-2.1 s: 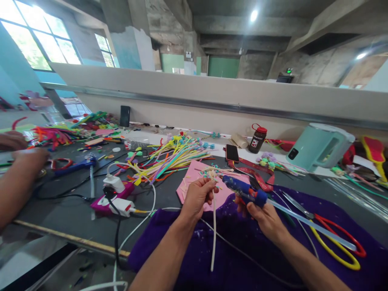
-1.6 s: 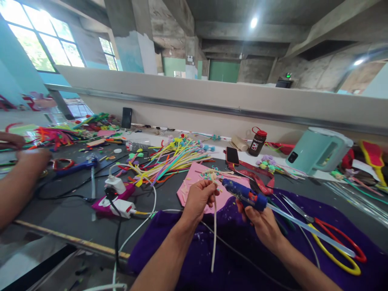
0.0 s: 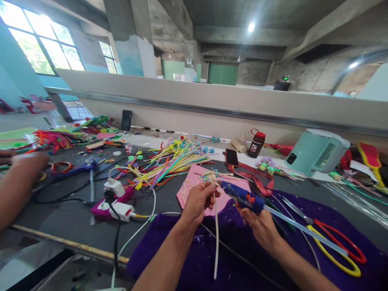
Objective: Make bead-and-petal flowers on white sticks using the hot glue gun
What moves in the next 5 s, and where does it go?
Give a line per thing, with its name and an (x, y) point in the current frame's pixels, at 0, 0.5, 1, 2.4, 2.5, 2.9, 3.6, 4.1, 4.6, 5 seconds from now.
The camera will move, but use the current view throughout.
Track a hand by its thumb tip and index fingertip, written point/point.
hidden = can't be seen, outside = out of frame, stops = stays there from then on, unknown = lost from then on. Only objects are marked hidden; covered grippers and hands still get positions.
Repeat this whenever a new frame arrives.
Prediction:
white stick with cream flower head: (217, 226) (217, 226) (216, 226) (215, 231) (215, 232) (214, 237) (214, 233) (210, 237) (198, 233) (199, 233)
blue hot glue gun: (243, 197) (243, 197) (242, 197) (233, 201) stops
left hand: (217, 185)/(218, 193) (218, 185)/(217, 192) (218, 185)/(218, 194) (221, 189)/(221, 198) (223, 190)/(222, 198) (223, 193)/(222, 199) (228, 198)/(227, 205) (229, 202)/(228, 210) stops
right hand: (243, 209)/(240, 216) (242, 209)/(241, 217) (242, 210)/(243, 220) (240, 203)/(237, 198) (238, 195)/(235, 191) (228, 195)/(225, 194) (242, 190)/(238, 192) (239, 196)/(235, 198) stops

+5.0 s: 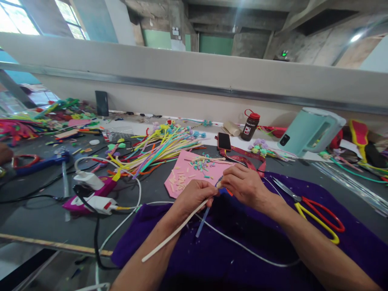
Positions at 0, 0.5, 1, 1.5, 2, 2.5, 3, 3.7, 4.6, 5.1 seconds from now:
white stick with cream flower head: (184, 224) (185, 223) (199, 212) (210, 215) (217, 214) (215, 218) (215, 218) (214, 217) (220, 227) (216, 224)
left hand: (219, 192)/(217, 199) (218, 191)/(219, 198) (209, 175)/(213, 178) (206, 176)/(211, 174) (207, 178)/(212, 175) (205, 176)/(212, 176) (208, 179)/(213, 175) (206, 177)/(210, 176) (197, 171)/(199, 180) (209, 180)/(210, 187)
right hand: (226, 184)/(223, 187) (226, 185)/(222, 188) (227, 180)/(222, 178) (205, 180)/(205, 190) (208, 186)/(209, 196) (206, 186)/(208, 197) (207, 184)/(208, 193) (206, 185)/(207, 196) (215, 182)/(211, 190) (209, 185)/(205, 194)

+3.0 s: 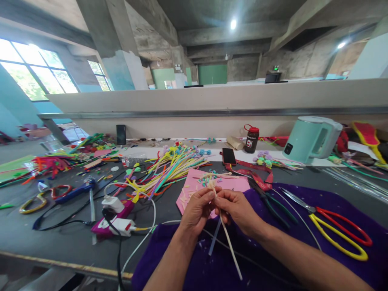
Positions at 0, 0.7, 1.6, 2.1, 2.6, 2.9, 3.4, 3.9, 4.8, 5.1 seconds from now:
white stick with cream flower head: (226, 230) (225, 230) (230, 239) (227, 236) (221, 229) (222, 229) (222, 230) stops
left hand: (215, 193)/(220, 190) (214, 192)/(218, 191) (205, 187)/(208, 195) (217, 194)/(218, 201) (215, 193)/(218, 198) (217, 194)/(219, 197) (219, 195)/(221, 198) stops
right hand: (215, 198)/(216, 207) (214, 199)/(216, 210) (221, 196)/(219, 204) (217, 199)/(214, 208) (223, 188)/(223, 193) (223, 187)/(224, 194) (225, 188)/(223, 193) (223, 189)/(225, 195) (223, 190)/(224, 196) (222, 190)/(222, 197)

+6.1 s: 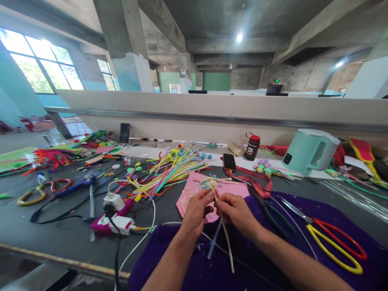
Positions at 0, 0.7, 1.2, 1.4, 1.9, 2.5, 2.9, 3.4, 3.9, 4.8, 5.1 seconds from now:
white stick with cream flower head: (224, 226) (202, 218) (195, 219) (186, 218) (187, 219) (189, 218) (188, 219) (192, 221) (210, 225) (216, 229) (218, 229)
left hand: (215, 194)/(218, 193) (191, 184)/(193, 184) (183, 182)/(185, 183) (184, 182)/(186, 183) (188, 183)/(189, 183) (189, 183)/(192, 184) (189, 183)/(192, 184) (194, 184)/(196, 187) (211, 191)/(213, 192) (216, 194)/(217, 200) (216, 194)/(218, 203)
right hand: (217, 203)/(218, 212) (216, 269)/(221, 277) (222, 203)/(223, 210) (216, 198)/(214, 202) (204, 205)/(202, 206) (210, 199)/(206, 196) (201, 210)/(204, 211) (211, 196)/(207, 195) (221, 198)/(219, 195) (224, 193)/(225, 194) (220, 192)/(221, 197)

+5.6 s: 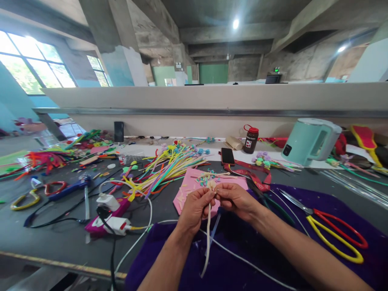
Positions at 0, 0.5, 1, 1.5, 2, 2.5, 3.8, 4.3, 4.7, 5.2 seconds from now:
white stick with cream flower head: (209, 228) (209, 226) (202, 224) (210, 235) (213, 234) (212, 235) (210, 234) stops
blue hot glue gun: (222, 210) (222, 210) (228, 207) (243, 185) (240, 194) (239, 196) stops
left hand: (214, 192)/(215, 199) (215, 192)/(214, 198) (203, 186)/(204, 196) (202, 186)/(204, 196) (208, 189)/(209, 197) stops
right hand: (217, 191)/(216, 196) (222, 183)/(219, 192) (236, 220)/(237, 210) (247, 199)/(237, 202) (244, 209)/(238, 220) (242, 210)/(240, 223) stops

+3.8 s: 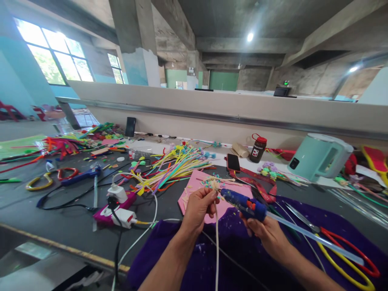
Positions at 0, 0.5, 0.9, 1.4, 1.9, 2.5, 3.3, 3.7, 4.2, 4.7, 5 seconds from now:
white stick with cream flower head: (217, 236) (217, 236) (216, 235) (216, 236) (209, 234) (210, 243) (202, 247) (198, 247) stops
blue hot glue gun: (245, 205) (245, 204) (245, 204) (246, 204) (242, 207) (235, 208) stops
left hand: (217, 191)/(217, 200) (218, 191)/(217, 199) (218, 191)/(217, 200) (218, 192)/(217, 200) (212, 187)/(213, 197) (225, 200)/(224, 210) (233, 213)/(232, 220) (236, 221)/(234, 227) stops
right hand: (249, 219)/(246, 230) (249, 219)/(250, 233) (249, 218)/(251, 232) (248, 218)/(248, 230) (249, 222)/(247, 210) (237, 208)/(234, 203) (247, 203)/(245, 205) (244, 210)/(243, 213) (243, 213)/(242, 216) stops

